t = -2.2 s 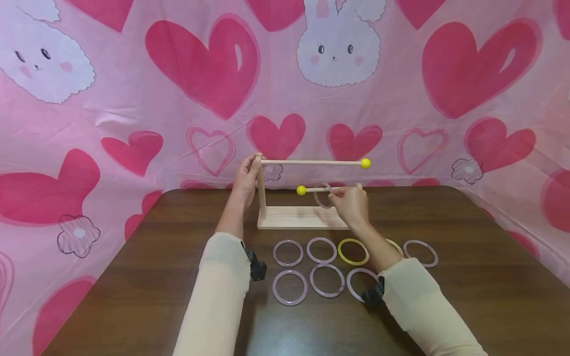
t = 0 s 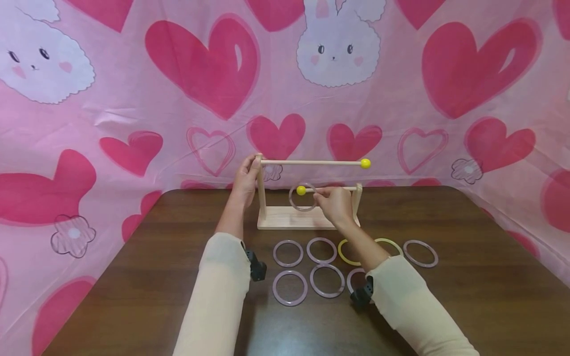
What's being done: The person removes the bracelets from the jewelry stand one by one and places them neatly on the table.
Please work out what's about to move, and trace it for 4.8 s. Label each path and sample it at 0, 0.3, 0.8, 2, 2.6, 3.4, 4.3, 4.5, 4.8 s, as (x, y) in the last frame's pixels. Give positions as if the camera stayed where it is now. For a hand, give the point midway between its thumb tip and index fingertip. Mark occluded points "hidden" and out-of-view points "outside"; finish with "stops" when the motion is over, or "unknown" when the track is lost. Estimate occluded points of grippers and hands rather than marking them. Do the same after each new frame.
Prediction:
translucent mauve bangle bracelet: (303, 197) (302, 197) (303, 202) (325, 205) (340, 212) (357, 226) (380, 246) (386, 249) (391, 257)
right hand: (315, 193) (314, 194) (317, 199) (340, 203) (354, 210) (371, 224) (395, 244) (400, 247) (404, 254)

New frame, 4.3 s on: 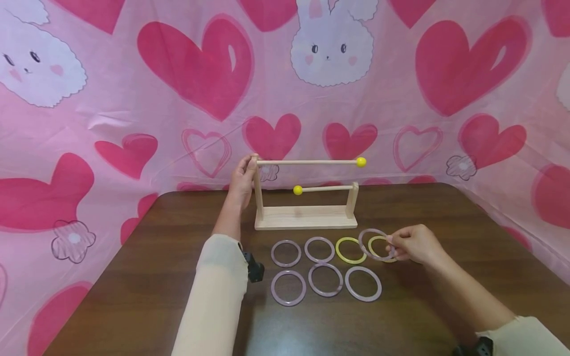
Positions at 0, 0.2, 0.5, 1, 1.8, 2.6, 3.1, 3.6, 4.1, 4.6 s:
translucent mauve bangle bracelet: (377, 244) (383, 247) (387, 255) (391, 270) (401, 282) stops
right hand: (391, 242) (396, 245) (400, 252) (404, 263) (412, 275) (416, 276) (417, 276) (417, 276) (417, 274) (414, 254)

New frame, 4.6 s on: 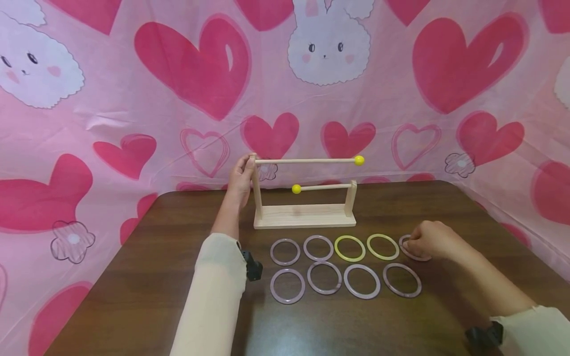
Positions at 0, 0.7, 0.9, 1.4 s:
right hand: (412, 252) (393, 214) (387, 205) (373, 207)

